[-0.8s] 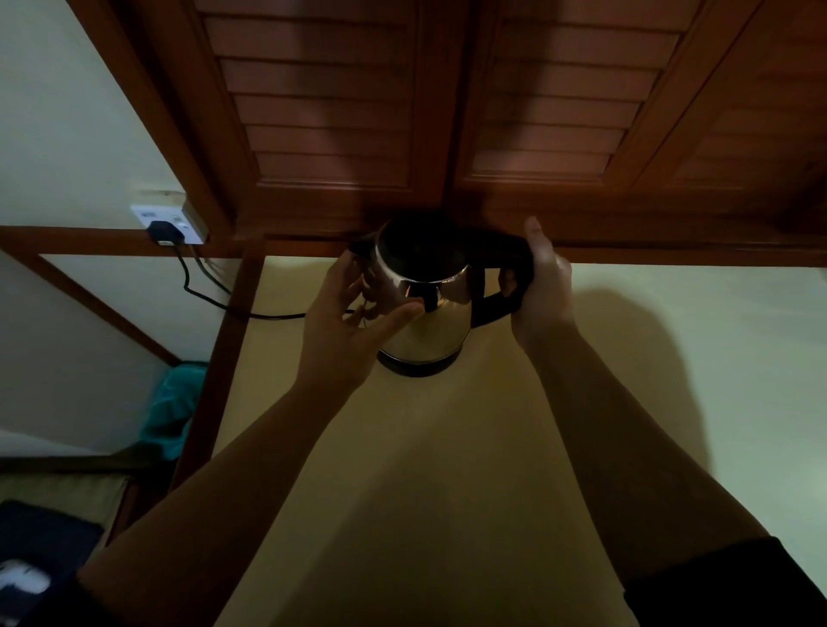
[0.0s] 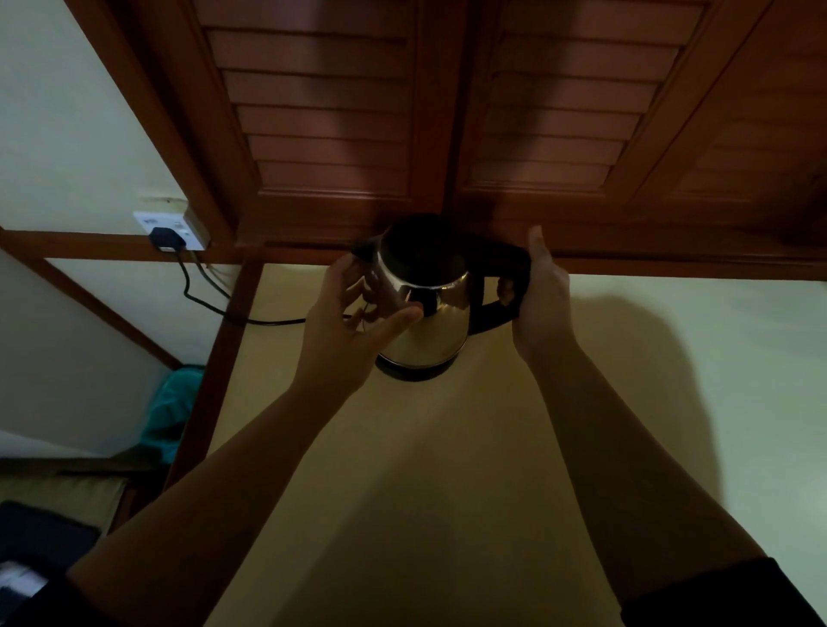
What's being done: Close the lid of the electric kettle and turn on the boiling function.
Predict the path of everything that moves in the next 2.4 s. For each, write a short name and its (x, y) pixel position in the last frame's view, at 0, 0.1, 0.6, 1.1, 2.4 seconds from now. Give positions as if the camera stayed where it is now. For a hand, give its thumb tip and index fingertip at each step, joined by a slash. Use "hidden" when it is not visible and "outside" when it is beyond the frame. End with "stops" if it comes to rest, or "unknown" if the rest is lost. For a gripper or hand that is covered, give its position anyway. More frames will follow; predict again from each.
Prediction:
stainless steel electric kettle with black handle: (424, 296) (424, 305) (422, 308) (422, 310) (423, 316)
left hand: (412, 312)/(375, 253) (414, 322)/(374, 262) (413, 331)/(374, 272) (417, 336)/(374, 276) (418, 339)/(383, 290)
right hand: (530, 230)/(511, 280) (529, 236)/(511, 283) (535, 247)/(503, 292) (526, 259)/(498, 259) (493, 248)/(494, 265)

